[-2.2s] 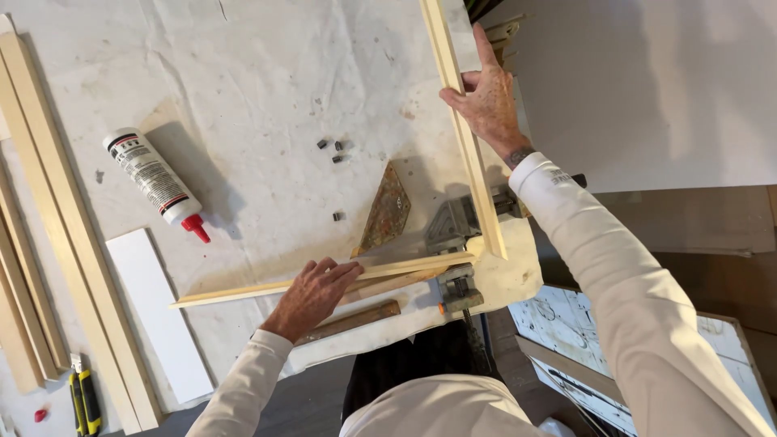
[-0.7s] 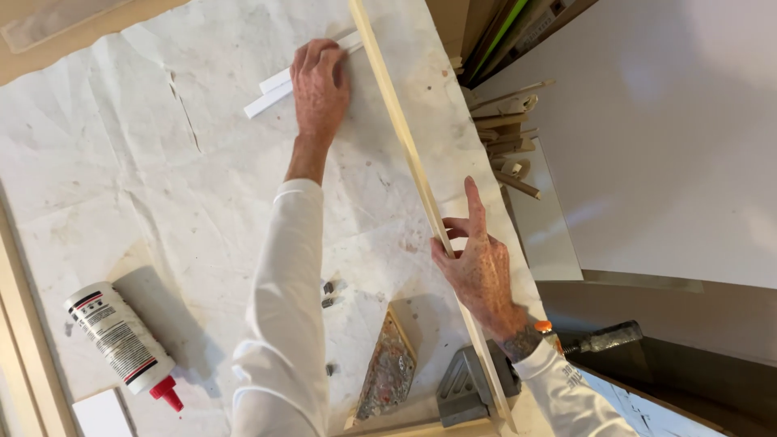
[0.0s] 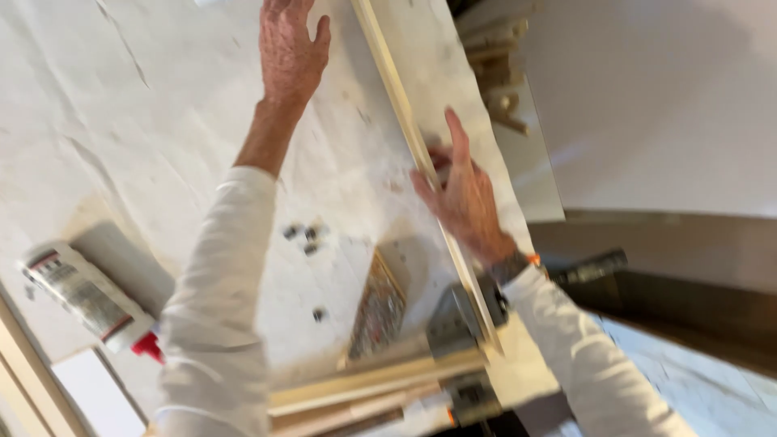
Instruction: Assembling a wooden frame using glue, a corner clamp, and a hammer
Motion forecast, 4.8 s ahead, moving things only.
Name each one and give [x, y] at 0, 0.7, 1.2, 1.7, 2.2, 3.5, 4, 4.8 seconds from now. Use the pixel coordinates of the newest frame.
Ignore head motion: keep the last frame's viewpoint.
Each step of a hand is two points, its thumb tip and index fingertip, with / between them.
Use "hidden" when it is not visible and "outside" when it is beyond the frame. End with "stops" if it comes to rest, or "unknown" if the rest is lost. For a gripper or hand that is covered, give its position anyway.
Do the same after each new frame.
long mitred wooden frame strip: [403, 115] [428, 165] [433, 169] [428, 167] [425, 172] [422, 151] stops
shorter mitred wooden frame strip: [322, 391] [320, 400] [327, 408] [337, 414] stops
paint-stained triangular plate: [376, 308] [376, 308] [376, 308] [376, 308] [431, 312] [459, 323] stops
left hand: [323, 18]/outside [334, 410]/[340, 386] [334, 421]/[346, 396] [349, 374]/[341, 346] [410, 344]/[407, 305] [427, 401]/[403, 366] outside [269, 117]/[285, 40]
right hand: [414, 174]/[450, 111] [442, 199]/[463, 144] [442, 194]/[462, 143] [435, 187]/[456, 138] [440, 209]/[455, 153] [572, 386]/[531, 370] outside [354, 397]/[324, 329]

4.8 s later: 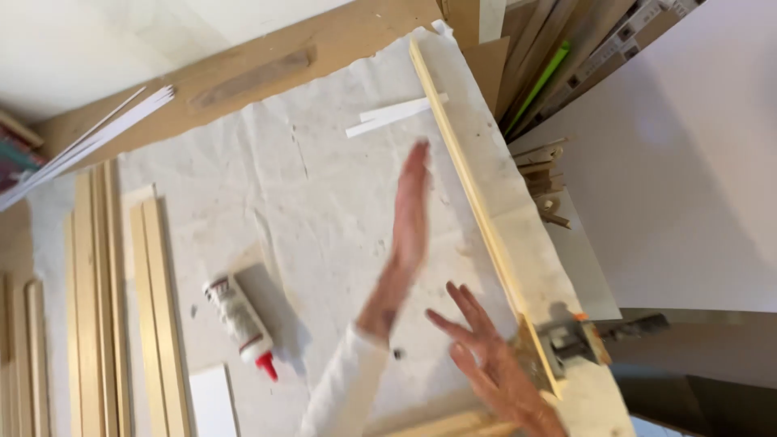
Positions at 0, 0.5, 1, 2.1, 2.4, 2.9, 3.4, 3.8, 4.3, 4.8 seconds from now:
long mitred wooden frame strip: [482, 218] [484, 201] [458, 149] [458, 149] [458, 149] [458, 149] [458, 149] [458, 149] [487, 191] [490, 191]
thin white shim strips: [395, 114] [385, 109] [398, 145] outside outside [453, 389] [413, 163] [395, 131] [374, 104] [404, 67]
left hand: [409, 180]/[416, 146] [401, 103]/[410, 95] [382, 179]/[389, 147] outside outside [427, 304]/[436, 284] [396, 209]/[395, 186] [382, 174]/[379, 166] [356, 131]/[356, 124] [384, 86]/[393, 78]
right hand: [450, 347]/[425, 313] [474, 192]/[482, 151] [408, 172]/[433, 128] outside outside [432, 288]/[434, 262] [427, 128]/[457, 108] [414, 93]/[440, 83] [457, 150]/[474, 117] [458, 146]/[471, 115]

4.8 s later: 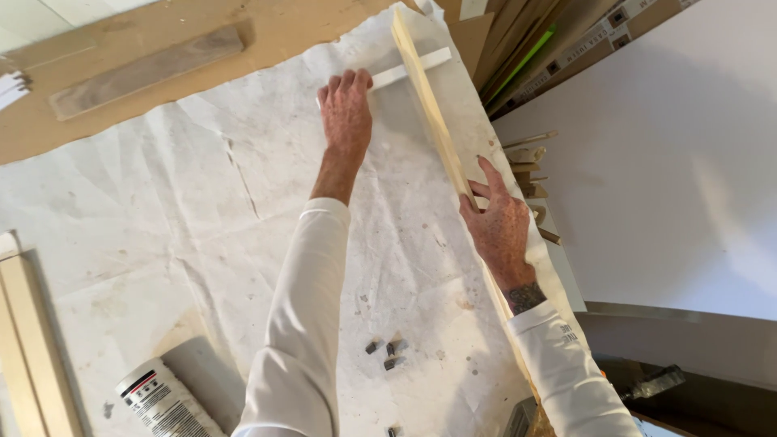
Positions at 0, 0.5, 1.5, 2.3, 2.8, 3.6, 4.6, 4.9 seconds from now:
long mitred wooden frame strip: [470, 204] [457, 207] [457, 207] [496, 289] outside stops
thin white shim strips: [386, 78] [374, 96] hidden hidden hidden hidden hidden hidden
left hand: [358, 97]/[369, 88] [378, 171]/[382, 143] outside outside outside outside outside outside
right hand: [464, 196]/[481, 157] [528, 238]/[545, 199] outside [543, 381]/[534, 331] outside outside outside outside

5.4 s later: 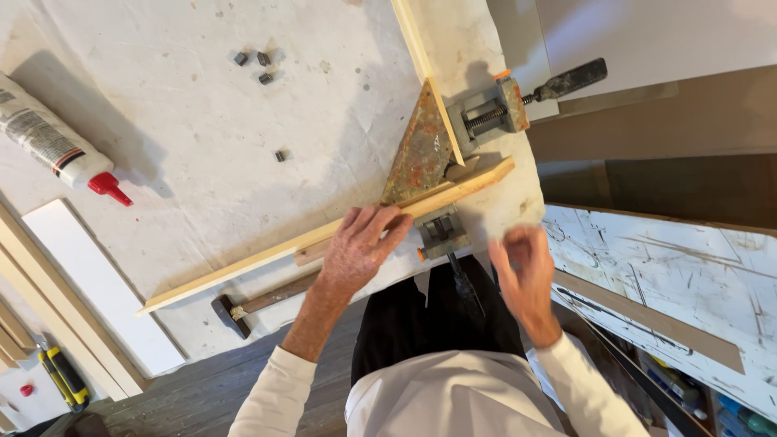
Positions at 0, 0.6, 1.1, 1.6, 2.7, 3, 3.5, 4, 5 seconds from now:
long mitred wooden frame strip: [406, 22] [406, 22] [406, 22] [406, 22] outside outside outside stops
left hand: [400, 224]/[410, 221] [432, 206]/[429, 209] [437, 211]/[428, 212] [436, 209]/[426, 212] [458, 209]/[463, 150] [462, 204]/[467, 162] stops
right hand: [494, 243]/[511, 238] [459, 316]/[475, 293] [480, 287]/[441, 303] [479, 295]/[451, 304] outside [407, 4]/outside [435, 20]/outside [578, 107]/[571, 75] [574, 60]/[562, 85]

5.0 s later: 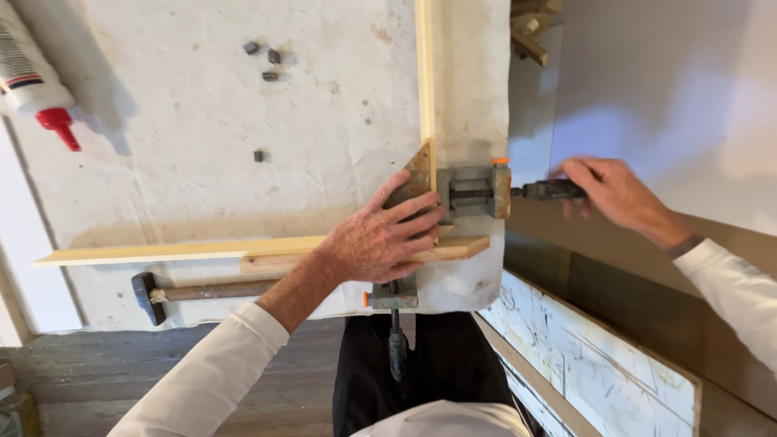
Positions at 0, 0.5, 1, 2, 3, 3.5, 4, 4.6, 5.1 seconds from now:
shorter mitred wooden frame strip: [243, 249] [243, 249] [243, 249] [243, 249] [243, 249] [275, 249] stops
short wooden scrap stick: [367, 255] [367, 255] [367, 255] [367, 255] [367, 255] [377, 260] [345, 260] stops
left hand: [418, 266]/[430, 233] [417, 267]/[429, 231] [424, 258]/[435, 233] [423, 263]/[430, 236] [409, 264]/[444, 229] [300, 258]/[311, 237] [300, 258]/[309, 238] [306, 252]/[321, 239] [310, 251]/[322, 237]
right hand: [565, 167]/[548, 182] [560, 199]/[559, 189] [522, 203]/[540, 186] [524, 208]/[540, 165] [393, 307]/[473, 298] [366, 272]/[472, 254] [371, 269]/[425, 254] [376, 270]/[416, 262] [375, 272]/[418, 256]

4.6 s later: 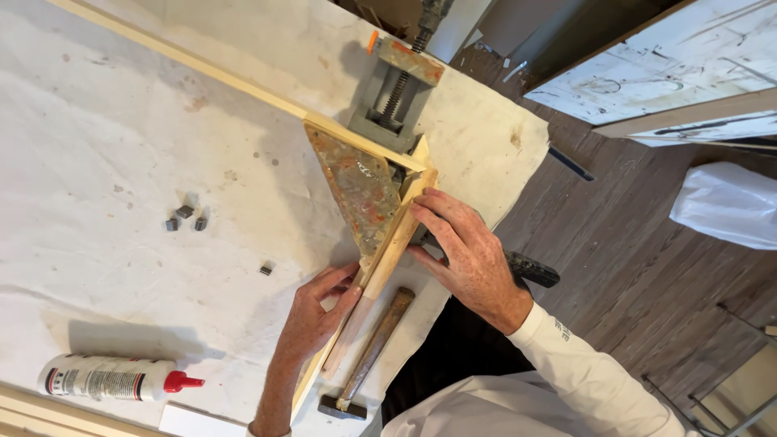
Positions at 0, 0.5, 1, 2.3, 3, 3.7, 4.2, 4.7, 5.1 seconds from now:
shorter mitred wooden frame strip: [346, 313] [343, 310] [342, 312] [340, 294] [334, 312] [361, 245] stops
short wooden scrap stick: [384, 269] [384, 265] [385, 262] [376, 266] [375, 280] [391, 246] [383, 267] stops
left hand: [358, 289]/[362, 265] [360, 285]/[362, 263] [360, 286]/[361, 263] [407, 226]/[401, 160] [347, 309]/[352, 285] [387, 249]/[381, 206] [411, 226]/[418, 166] [356, 225]/[348, 179] [354, 265]/[347, 229]
right hand: [407, 245]/[413, 208] [409, 246]/[411, 201] [411, 243]/[414, 192] [400, 243]/[404, 192] stops

